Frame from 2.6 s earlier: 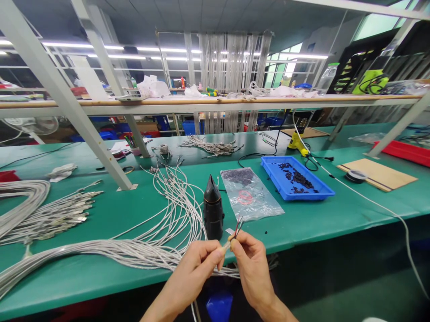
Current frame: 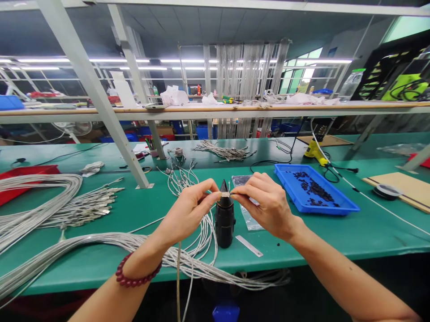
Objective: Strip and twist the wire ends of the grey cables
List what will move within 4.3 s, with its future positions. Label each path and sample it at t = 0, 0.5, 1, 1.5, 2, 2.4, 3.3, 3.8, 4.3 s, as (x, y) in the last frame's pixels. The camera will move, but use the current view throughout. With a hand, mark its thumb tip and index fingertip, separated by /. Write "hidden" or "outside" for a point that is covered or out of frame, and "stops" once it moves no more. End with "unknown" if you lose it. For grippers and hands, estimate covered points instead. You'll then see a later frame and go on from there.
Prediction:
grey cable: (224, 194) (219, 188) stops
left hand: (222, 193)/(216, 204) (218, 185)/(215, 200) (219, 184)/(215, 195) (219, 182)/(214, 193) (218, 185)/(214, 192) (218, 182)/(210, 195) (220, 185)/(215, 192) (218, 184)/(215, 191) (218, 183)/(207, 195)
right hand: (234, 195)/(233, 196) (237, 186)/(237, 190) (234, 184)/(234, 187) stops

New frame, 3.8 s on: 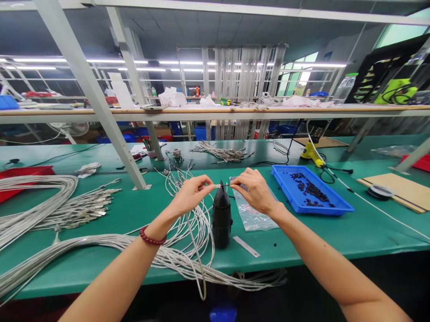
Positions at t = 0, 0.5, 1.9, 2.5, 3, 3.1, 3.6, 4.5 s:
left hand: (215, 185)/(212, 192) (214, 183)/(204, 196) (215, 186)/(212, 190) (215, 184)/(212, 194) (216, 184)/(208, 197) (216, 184)/(209, 197) (216, 185)/(211, 192) (215, 183)/(214, 193)

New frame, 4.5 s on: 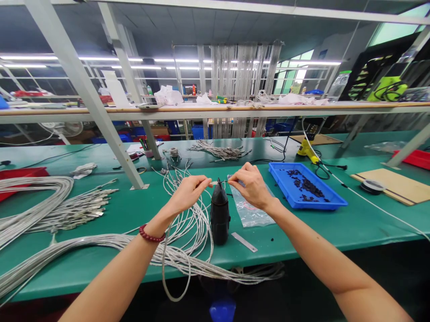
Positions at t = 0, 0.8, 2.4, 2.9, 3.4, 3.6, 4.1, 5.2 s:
grey cable: (214, 182) (213, 183) (142, 178) hidden hidden hidden hidden hidden
grey cable: hidden hidden hidden hidden (236, 275) (240, 272) (242, 280) (263, 255)
left hand: (212, 180)/(211, 190) (211, 184)/(207, 189) (132, 147)/(136, 152) (187, 216)/(185, 216) (234, 268)/(237, 271) (240, 274)/(244, 276) (235, 277)/(223, 288) (269, 260)/(263, 261)
right hand: (229, 182)/(231, 185) (228, 182)/(230, 184) (289, 232)/(289, 231) (250, 289)/(246, 276) (240, 276)/(237, 276) (243, 274)/(239, 277) (263, 262)/(253, 267) (282, 245)/(282, 241)

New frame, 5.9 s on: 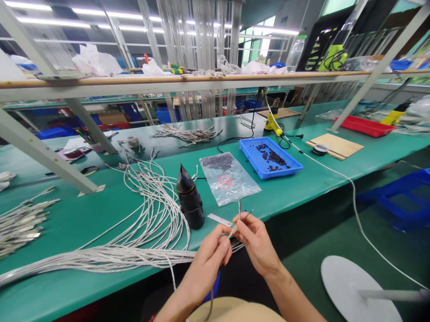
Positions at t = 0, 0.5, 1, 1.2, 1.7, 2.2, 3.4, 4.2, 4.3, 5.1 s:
grey cable: (231, 233) (233, 236) (233, 239) (233, 240) (224, 247) (213, 249) stops
flat metal blade: (220, 220) (220, 220) (220, 220) (220, 220) (220, 220) (217, 223) (205, 253) (205, 253) (204, 253) (210, 242)
left hand: (231, 237)/(236, 240) (233, 235)/(239, 245) (234, 238)/(234, 249) (233, 237)/(237, 249) (224, 243)/(224, 257) (211, 250)/(216, 262) (207, 249)/(210, 260) (209, 252)/(214, 260) (209, 251)/(213, 261) (210, 249)/(215, 261)
right hand: (236, 221)/(234, 223) (234, 233)/(239, 238) (236, 225)/(239, 237) (237, 224)/(240, 234) (239, 208)/(237, 218) (225, 224)/(224, 224) (231, 249)/(214, 249) (230, 251)/(213, 250) (229, 251)/(212, 250) (227, 246)/(216, 243)

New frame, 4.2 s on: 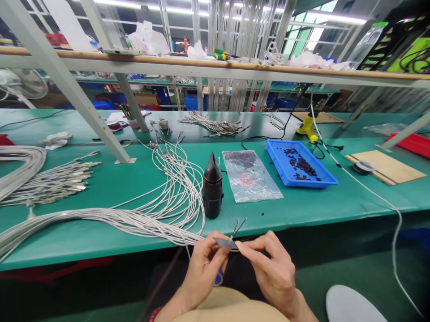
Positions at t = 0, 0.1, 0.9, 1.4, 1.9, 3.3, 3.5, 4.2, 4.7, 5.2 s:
flat metal blade: (226, 243) (226, 244) (234, 235) (231, 237) (231, 240) (230, 242) (231, 243) (230, 243) stops
right hand: (250, 249)/(238, 244) (249, 248)/(237, 243) (249, 243)/(241, 238) (249, 244)/(240, 241) (248, 245)/(239, 246) (254, 252)/(244, 248) (255, 253)/(244, 250) (256, 255)/(245, 251) (256, 255)/(243, 252) (251, 253)/(240, 249)

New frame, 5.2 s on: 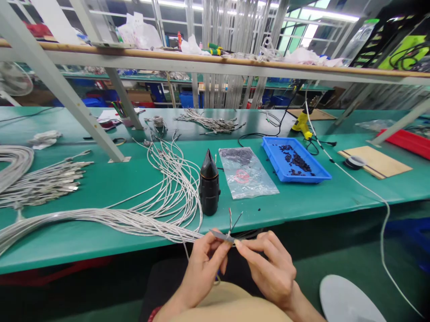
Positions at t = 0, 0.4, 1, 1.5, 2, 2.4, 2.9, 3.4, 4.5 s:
flat metal blade: (224, 237) (225, 234) (229, 230) (229, 232) (229, 234) (230, 233) (230, 234) (235, 245) (227, 238)
right hand: (248, 247)/(237, 243) (245, 244)/(238, 240) (245, 238)/(237, 232) (246, 239)/(237, 233) (244, 240)/(237, 236) (246, 238)/(238, 232) (245, 240)/(237, 232) (248, 243)/(240, 242) (253, 246)/(241, 241)

